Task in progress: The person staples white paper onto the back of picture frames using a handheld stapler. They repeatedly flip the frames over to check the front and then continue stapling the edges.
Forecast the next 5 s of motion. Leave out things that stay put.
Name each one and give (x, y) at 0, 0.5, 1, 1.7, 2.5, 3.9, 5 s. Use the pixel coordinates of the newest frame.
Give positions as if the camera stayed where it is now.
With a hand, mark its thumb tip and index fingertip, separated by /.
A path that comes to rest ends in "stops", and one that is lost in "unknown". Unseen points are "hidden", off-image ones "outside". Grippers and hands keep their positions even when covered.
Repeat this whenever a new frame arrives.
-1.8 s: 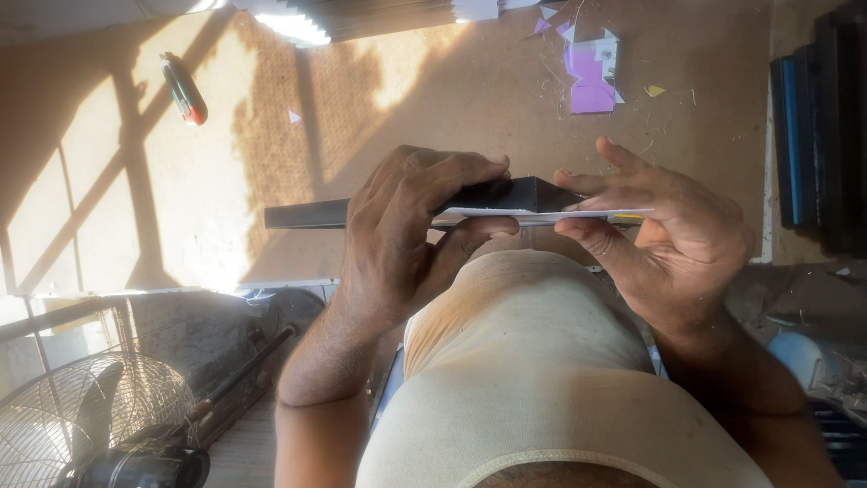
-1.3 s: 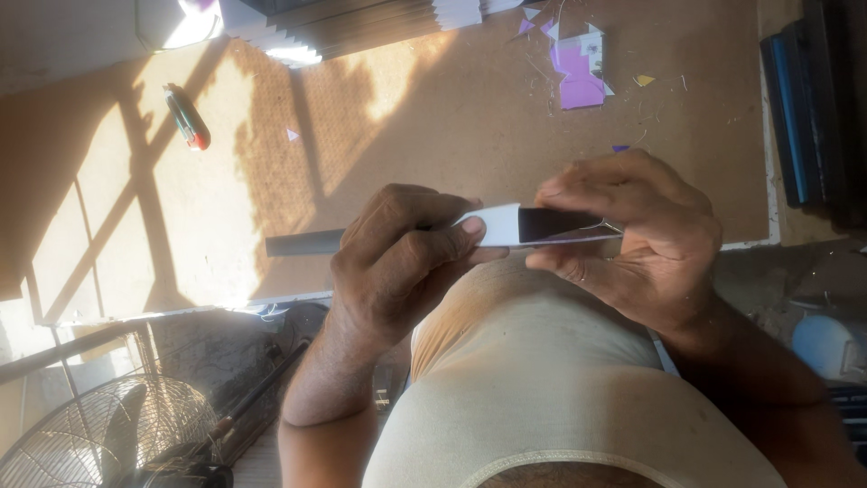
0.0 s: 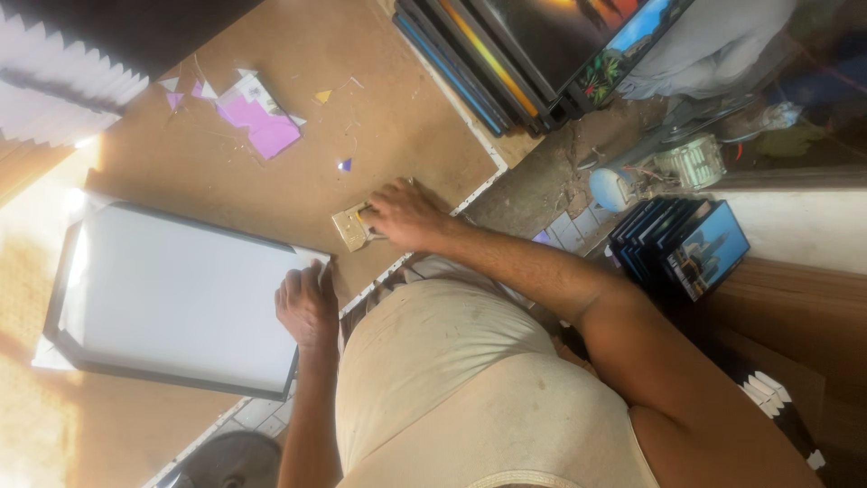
black picture frame with golden tree print: (183, 296) (186, 295) (180, 294) (206, 277) (202, 419) (154, 409) (198, 268)
metal stapler with yellow handle: (366, 222) (368, 237) (347, 258) (276, 247) (187, 373) (187, 373) (365, 203)
white paper corner piece: (312, 260) (323, 258) (318, 258) (330, 246) (281, 280) hidden (244, 172)
white paper corner piece: hidden hidden hidden hidden (269, 126) (206, 327) (188, 319)
left hand: (326, 265)/(317, 270) (334, 265)/(324, 267) (320, 267)/(317, 268) (314, 345)/(293, 350) outside (242, 351)/(187, 363) (214, 320)/(185, 314)
right hand: (384, 231)/(370, 212) (371, 248)/(385, 233) (350, 263)/(366, 246) (350, 214)/(368, 182) (290, 112)/(287, 118) (282, 307)/(266, 280) (366, 206)/(364, 174)

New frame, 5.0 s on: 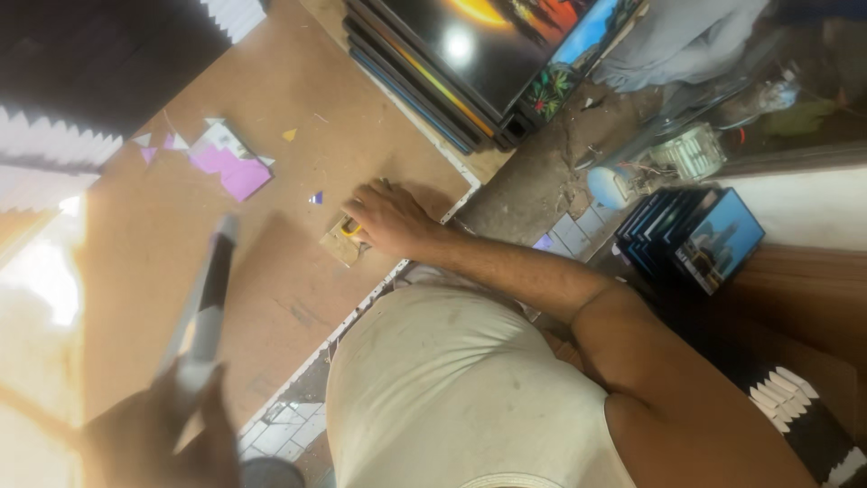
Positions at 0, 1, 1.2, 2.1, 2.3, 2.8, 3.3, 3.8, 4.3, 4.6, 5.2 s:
black picture frame with golden tree print: (196, 325) (239, 352) (234, 359) (237, 346) (224, 371) (127, 472) outside outside outside outside outside
metal stapler with yellow handle: (352, 233) (376, 250) (363, 267) (397, 207) (421, 192) (435, 143) stops
white paper corner piece: (226, 228) (196, 256) (193, 257) (191, 243) (199, 252) (273, 309) (99, 198) (39, 60) (41, 64) (82, 94) (82, 94)
white paper corner piece: (194, 375) (329, 283) (324, 288) (328, 279) (314, 300) (102, 400) hidden hidden hidden hidden hidden
left hand: (218, 372)/(190, 371) (345, 290)/(329, 295) (341, 293)/(327, 297) (335, 322)/(325, 322) (307, 359)/(298, 359) outside outside outside outside outside outside
right hand: (352, 237)/(344, 208) (368, 273)/(386, 252) (355, 287)/(370, 265) (370, 252)/(383, 225) (360, 253)/(348, 218) (254, 334)/(251, 308) (169, 170)/(173, 150) (290, 265)/(258, 186) (287, 268)/(258, 189) (288, 272)/(259, 193) (279, 269)/(262, 192)

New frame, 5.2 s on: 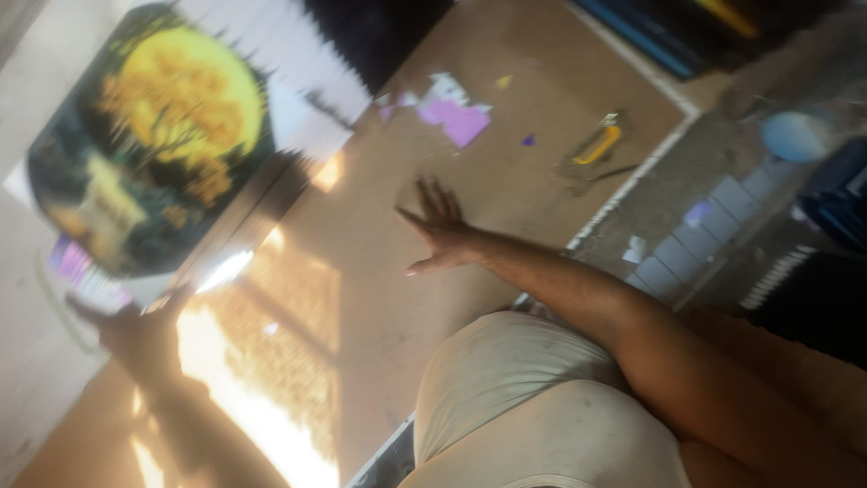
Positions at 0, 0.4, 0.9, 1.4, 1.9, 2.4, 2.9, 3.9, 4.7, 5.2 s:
black picture frame with sunset print: outside outside outside (605, 83) (407, 351) (382, 405) (367, 398) (402, 373) (438, 307) (343, 327)
metal stapler with yellow handle: (593, 149) (593, 149) (593, 149) (593, 149) (593, 149) (593, 149) (593, 149) (593, 149) (593, 149) (521, 209)
white paper corner piece: hidden hidden hidden hidden hidden (413, 150) (388, 182) (416, 358) (399, 337) (403, 312)
left hand: (186, 294)/(77, 300) (350, 312)/(292, 323) (457, 264)/(422, 247) (446, 249)/(419, 234) (333, 401)/(313, 387) outside (336, 451)/(308, 433) (416, 375)/(396, 376) unknown
right hand: (415, 274)/(403, 201) (657, 105)/(663, 100) (698, 55)/(684, 70) (709, 134)/(712, 113) (515, 321)/(499, 298) (433, 164)/(429, 149) (423, 167)/(419, 165) (465, 350)/(450, 324) (388, 321)/(398, 321) (518, 228)/(505, 207)

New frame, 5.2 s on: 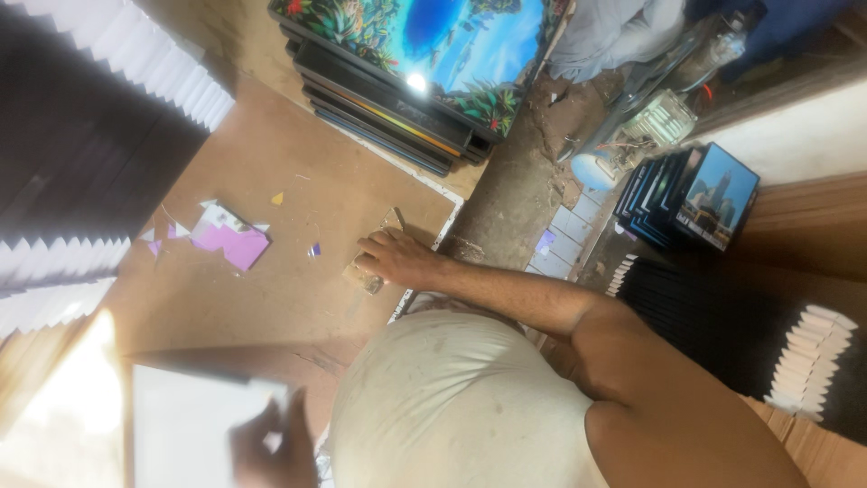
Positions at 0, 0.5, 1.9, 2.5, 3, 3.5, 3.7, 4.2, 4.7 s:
black picture frame with sunset print: (203, 434) (207, 429) (251, 433) (216, 431) outside (242, 462) (247, 446) (262, 429) outside
metal stapler with yellow handle: (377, 258) (367, 267) (335, 339) (361, 278) stops
white paper corner piece: (268, 394) (301, 344) (334, 335) (307, 329) (307, 352) (356, 336) (377, 329) (381, 330) hidden
white paper corner piece: hidden hidden hidden (249, 235) (214, 255) (318, 259) (323, 268) (315, 307) (283, 387)
left hand: (297, 389)/(280, 402) (324, 339)/(313, 347) (353, 346)/(335, 346) outside outside unknown
right hand: (378, 275)/(359, 259) (383, 288)/(374, 262) (357, 335)/(364, 302) (276, 243)/(265, 227) (250, 246)/(244, 241) (366, 246)/(366, 244) (372, 255)/(373, 255) (379, 281)/(367, 272) (296, 386)/(290, 363)

